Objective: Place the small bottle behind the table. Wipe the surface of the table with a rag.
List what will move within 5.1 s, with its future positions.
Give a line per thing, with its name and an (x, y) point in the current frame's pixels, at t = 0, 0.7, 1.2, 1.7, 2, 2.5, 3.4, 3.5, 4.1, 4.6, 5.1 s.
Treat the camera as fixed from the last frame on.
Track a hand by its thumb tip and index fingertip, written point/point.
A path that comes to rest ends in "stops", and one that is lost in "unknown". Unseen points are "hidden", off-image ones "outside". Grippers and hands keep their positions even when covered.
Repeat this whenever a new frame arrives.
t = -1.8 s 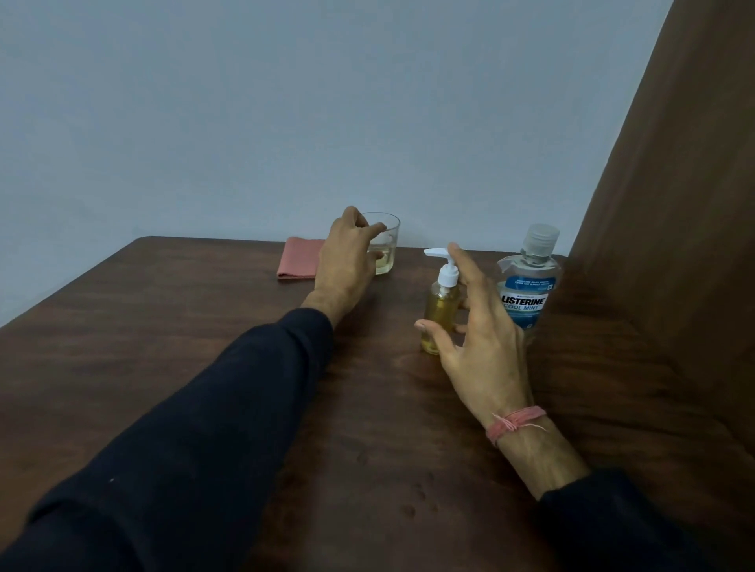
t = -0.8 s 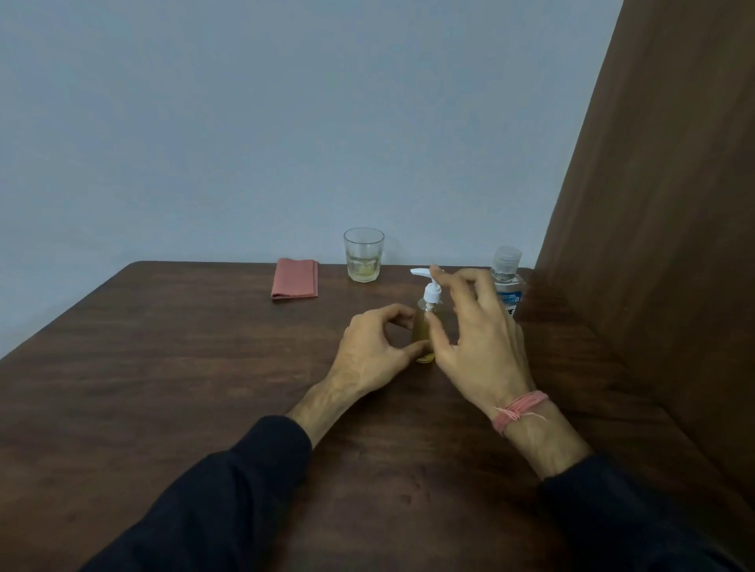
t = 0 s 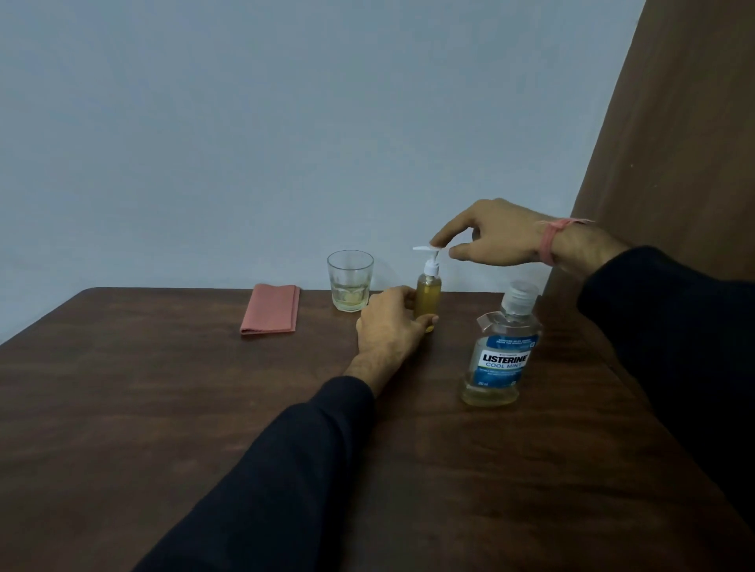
small pump bottle of yellow liquid: (427, 294) (428, 274) stops
Listerine mouthwash bottle: (503, 351) (503, 351) (513, 358) (520, 298) (504, 270) stops
folded pink rag: (271, 309) (271, 309) (271, 309) (271, 309) (271, 309) (271, 309) (275, 309) (278, 311) (389, 454) (456, 556) outside
left hand: (436, 313)/(414, 292) (432, 304)/(401, 269) (489, 405)/(471, 367) (492, 341)/(481, 319) (477, 307)/(471, 295) (476, 313)/(464, 301) (257, 319)/(239, 321) (266, 324)/(249, 326) (410, 527)/(402, 497) (356, 414)/(351, 419) (355, 415)/(352, 416)
right hand: (456, 247)/(432, 241) (468, 286)/(477, 223) (517, 413)/(507, 369) (516, 341)/(522, 314) (501, 308)/(509, 288) (504, 317)/(526, 293) (390, 392)/(383, 373) (384, 403)/(379, 383) (354, 529)/(374, 407) outside/(437, 518) outside

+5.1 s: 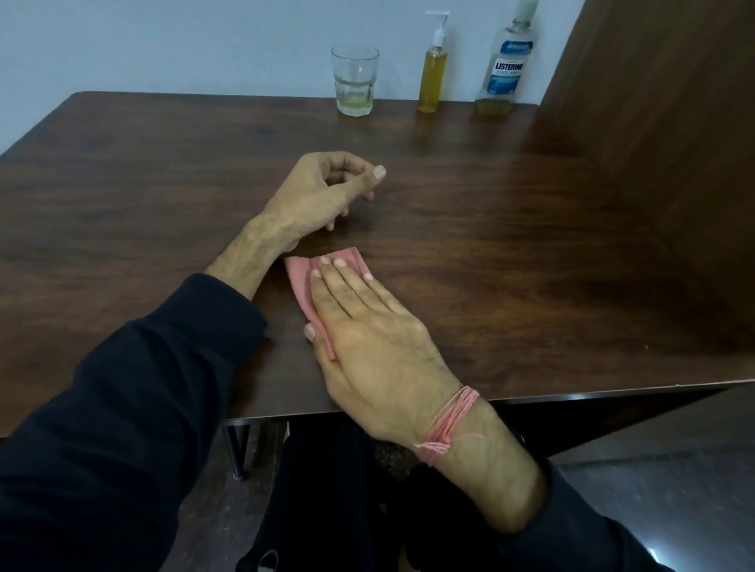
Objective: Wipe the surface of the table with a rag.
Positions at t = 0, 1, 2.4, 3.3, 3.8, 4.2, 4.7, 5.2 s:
folded pink rag: (326, 295) (317, 313) (381, 250) (499, 220) (390, 268) (507, 194) (379, 178) (382, 203)
left hand: (375, 167)/(371, 177) (370, 155)/(369, 171) (331, 128)/(315, 185) (347, 146)/(317, 183) (345, 143)/(321, 188) (347, 142)/(318, 186) (348, 147)/(352, 177) (360, 154)/(361, 171)
right hand: (317, 324)/(323, 265) (290, 346)/(296, 285) (374, 288)/(358, 234) (473, 225)/(493, 192) (404, 292)/(394, 242) (502, 194)/(514, 175) (370, 160)/(354, 169) (399, 158)/(398, 139)

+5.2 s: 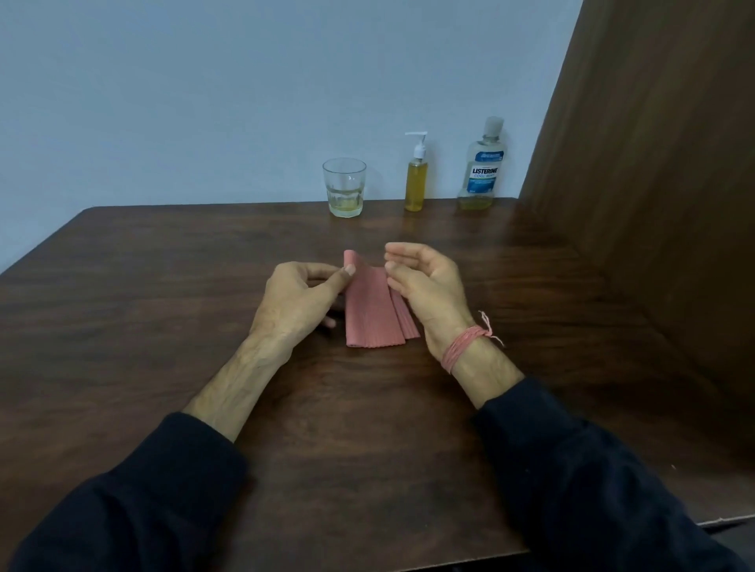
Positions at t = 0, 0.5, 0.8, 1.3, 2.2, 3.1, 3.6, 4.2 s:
folded pink rag: (375, 304) (371, 305) (371, 305) (370, 306) (377, 306) (344, 274) (293, 226) (287, 215)
left hand: (351, 262)/(353, 276) (350, 265)/(355, 275) (350, 266)/(354, 274) (350, 270)/(350, 274) (357, 279)/(344, 270) (334, 271)/(309, 240) (285, 226)/(257, 210) (279, 212)/(253, 195)
right hand: (389, 265)/(387, 247) (372, 298)/(386, 275) (370, 302)/(384, 277) (373, 302)/(379, 279) (390, 296)/(392, 287) (353, 276)/(355, 266) (310, 229)/(304, 213) (301, 209)/(298, 211)

